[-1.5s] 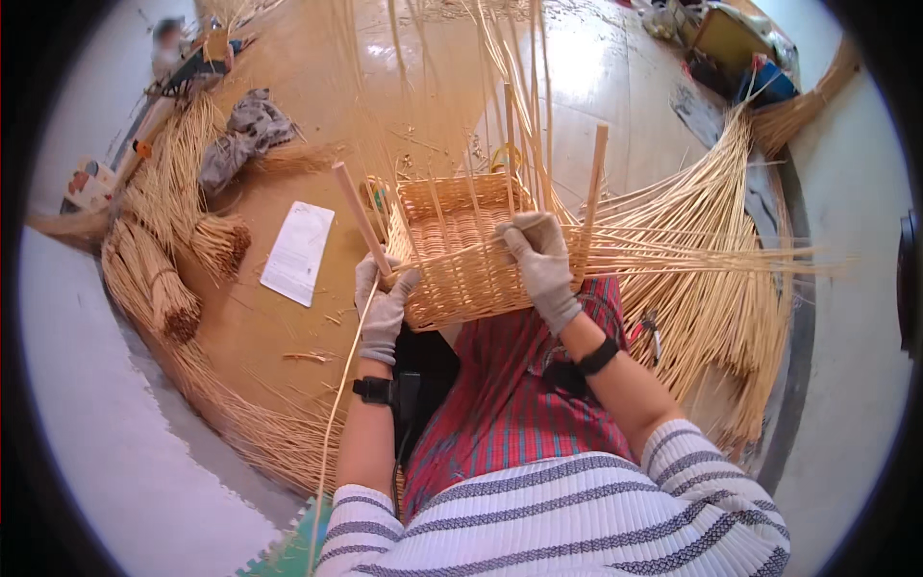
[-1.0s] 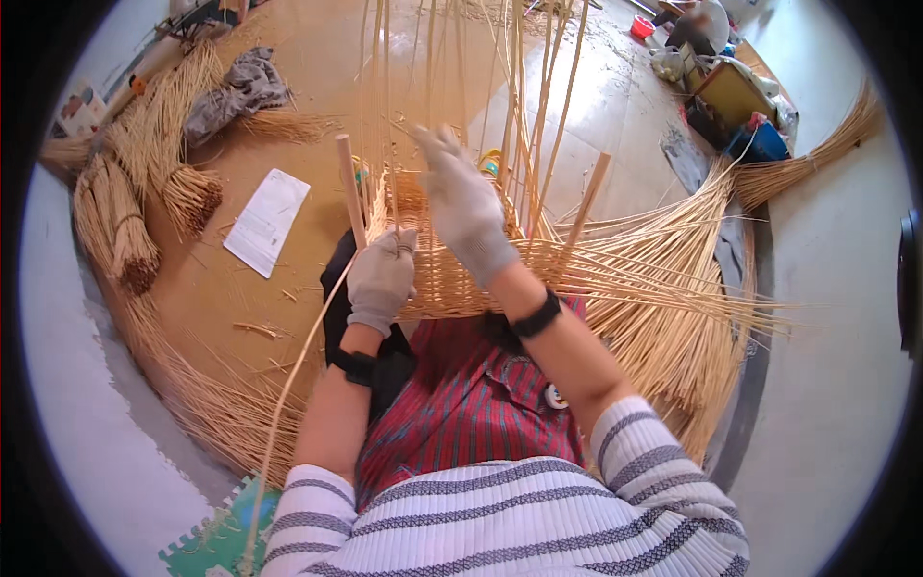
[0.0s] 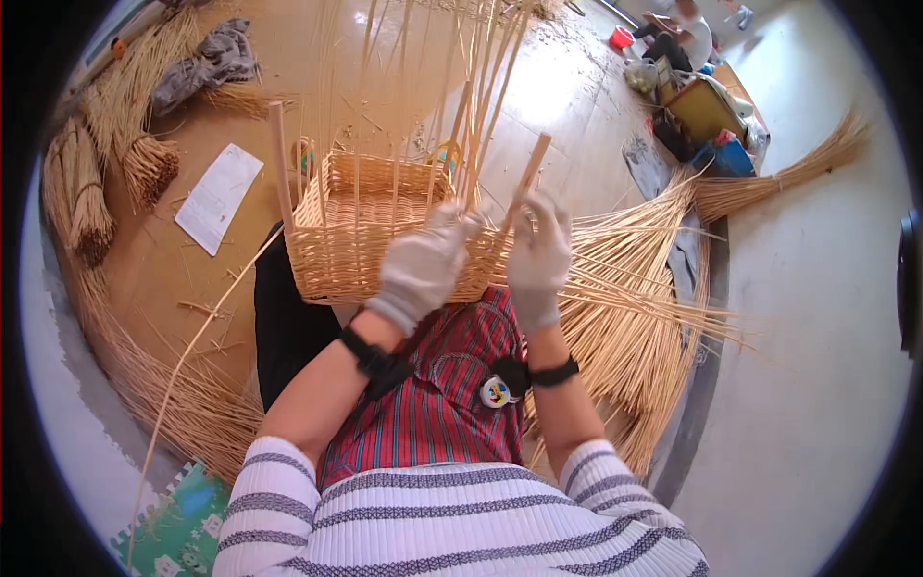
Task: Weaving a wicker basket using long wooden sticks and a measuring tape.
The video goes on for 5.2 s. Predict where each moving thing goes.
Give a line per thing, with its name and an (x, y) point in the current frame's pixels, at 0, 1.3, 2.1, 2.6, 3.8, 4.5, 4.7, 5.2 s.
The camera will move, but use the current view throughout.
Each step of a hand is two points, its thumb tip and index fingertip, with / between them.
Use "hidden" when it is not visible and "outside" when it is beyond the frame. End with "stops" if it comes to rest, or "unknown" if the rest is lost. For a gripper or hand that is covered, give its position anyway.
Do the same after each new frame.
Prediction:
blue and white tape measure: (495, 391) (495, 391) (495, 391) (495, 391) (495, 391) (454, 358) (459, 359) (442, 311)
left hand: (450, 248)/(478, 198) (384, 267)/(391, 259) (315, 237)/(309, 217) (330, 210)/(309, 222) (428, 250)/(453, 209) (450, 333)/(459, 338) (458, 350)/(462, 344) (436, 287)/(440, 287)
right hand: (525, 216)/(531, 197) (499, 211)/(528, 190) (363, 189)/(370, 161) (441, 241)/(427, 233) (498, 192)/(502, 152) (455, 355)/(454, 339) (453, 367)/(461, 340) (419, 337)/(408, 252)

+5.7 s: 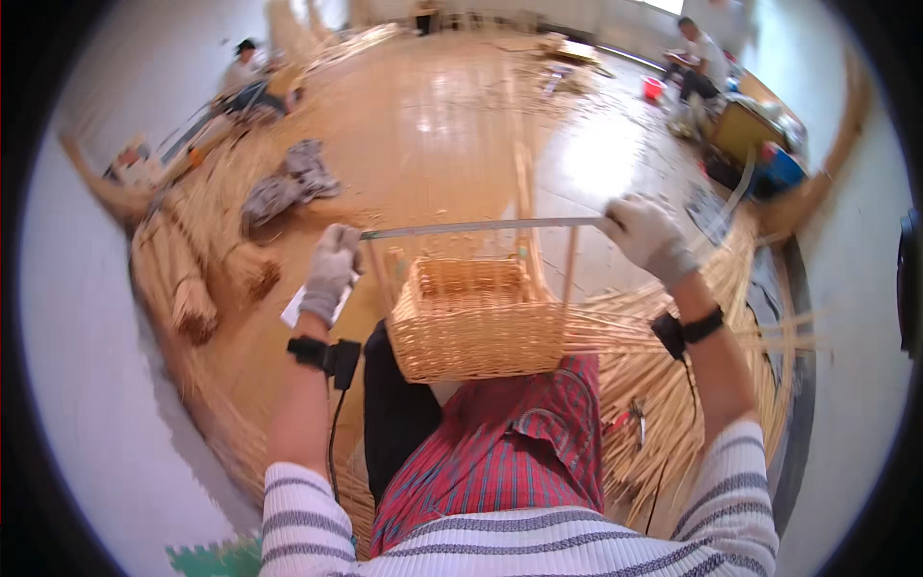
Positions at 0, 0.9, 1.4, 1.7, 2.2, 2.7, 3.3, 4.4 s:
rectangular wicker basket: (473, 320) (473, 320) (473, 320) (480, 317) (472, 326) (461, 316) (454, 295) (395, 254)
blue and white tape measure: (617, 224) (623, 226) (622, 235) (633, 257) (557, 285) (557, 296) (625, 440) (634, 314)
left hand: (356, 231)/(356, 241) (362, 234)/(365, 222) (352, 242)/(346, 227) (437, 316)/(437, 291) (528, 330)/(536, 311) (541, 325)/(539, 297) (463, 270)/(447, 246) (489, 365)/(487, 353)
right hand: (602, 221)/(614, 222) (604, 225)/(613, 223) (599, 236)/(608, 236) (627, 229)/(617, 247) (550, 274)/(544, 281) (558, 300)/(559, 301) (642, 410)/(625, 414) (665, 249)/(634, 255)

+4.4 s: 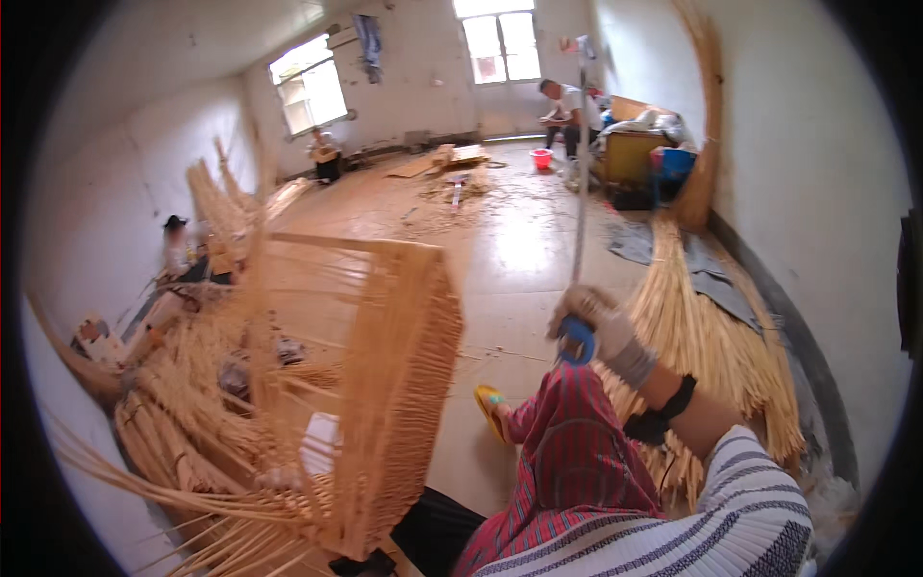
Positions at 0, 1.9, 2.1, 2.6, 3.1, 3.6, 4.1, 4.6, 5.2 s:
rectangular wicker basket: (382, 389) (494, 355) (480, 372) (493, 369) (494, 369) (467, 383) (444, 387) (441, 392) (455, 378)
blue and white tape measure: (575, 340) (625, 389) (613, 387) (615, 394) (612, 410) (602, 408) (542, 390) (506, 379) (549, 330)
left hand: (498, 446)/(493, 439) (337, 430)/(328, 419) (334, 419)/(336, 416) (409, 512)/(403, 511) (418, 475)/(415, 465) (309, 472)/(305, 476) (393, 456)/(411, 447) (421, 456)/(424, 441) (323, 380)/(333, 370)
right hand: (578, 290)/(561, 306) (605, 365)/(591, 389) (605, 354)/(592, 375) (612, 352)/(593, 374) (614, 370)/(595, 386) (596, 373)/(581, 394) (521, 349)/(522, 378) (477, 336)/(475, 359) (533, 305)/(526, 323)

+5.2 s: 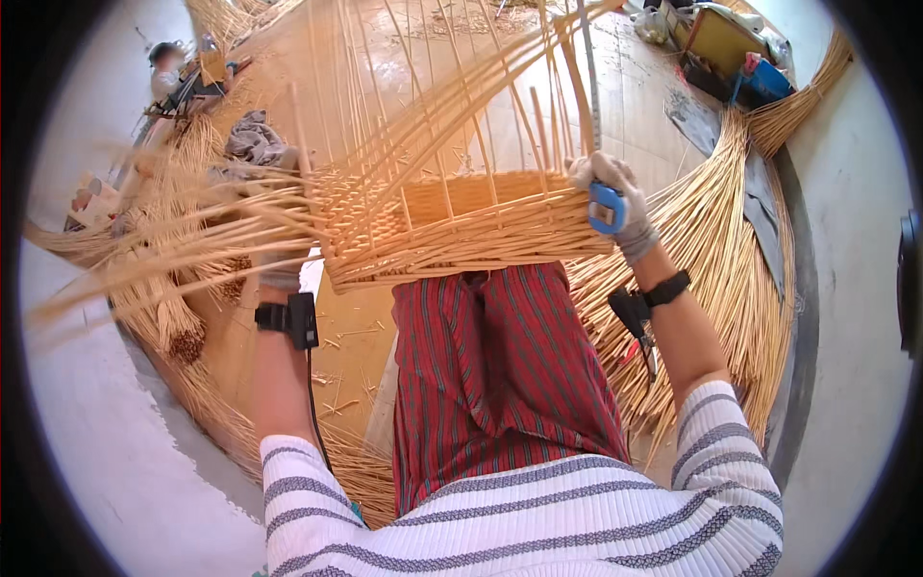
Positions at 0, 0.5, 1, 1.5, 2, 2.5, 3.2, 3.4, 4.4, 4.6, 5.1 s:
rectangular wicker basket: (454, 224) (453, 244) (458, 240) (454, 211) (464, 288) (443, 286) (453, 285) (455, 289) (448, 293) (445, 290) (439, 304)
blue and white tape measure: (606, 208) (566, 221) (578, 229) (585, 186) (585, 288) (566, 381) (594, 420) stops
left hand: (281, 211)/(297, 195) (316, 176)/(335, 170) (299, 202)/(317, 188) (254, 221)/(267, 205) (330, 352)/(321, 336) (338, 344)/(329, 332) (425, 340)/(401, 296) (422, 340)/(406, 297) (509, 309)/(496, 256) (519, 311)/(502, 253) (334, 330)/(339, 320)
right hand: (594, 162)/(576, 182) (568, 188)/(555, 198) (581, 191)/(564, 201) (598, 138)/(577, 152) (600, 247)/(577, 261) (567, 369)/(562, 366) (452, 343)/(444, 286) (454, 340)/(450, 288) (525, 311)/(519, 251) (525, 309)/(518, 250) (373, 364)/(352, 305)

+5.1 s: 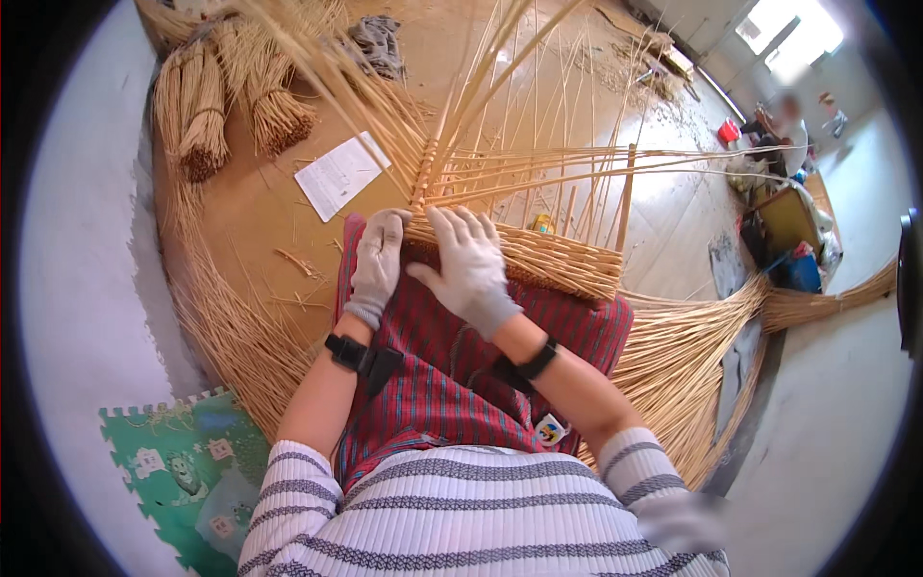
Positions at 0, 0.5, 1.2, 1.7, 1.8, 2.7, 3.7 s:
rectangular wicker basket: (508, 252) (500, 236) (504, 213) (504, 221) (500, 227) (516, 252) (519, 258)
blue and white tape measure: (549, 430) (549, 430) (549, 430) (549, 430) (549, 430) (549, 430) (527, 416)
left hand: (397, 220)/(403, 216) (389, 194)/(406, 203) (415, 236)/(414, 191) (403, 248)/(398, 213) (404, 256)/(393, 225) (392, 289)/(392, 254) (481, 346)/(480, 330)
right hand: (414, 267)/(437, 208) (412, 229)/(430, 206) (513, 233)/(530, 205) (602, 197)/(622, 196) (604, 206)/(622, 206) (607, 273)/(601, 280) (524, 430)/(515, 409)

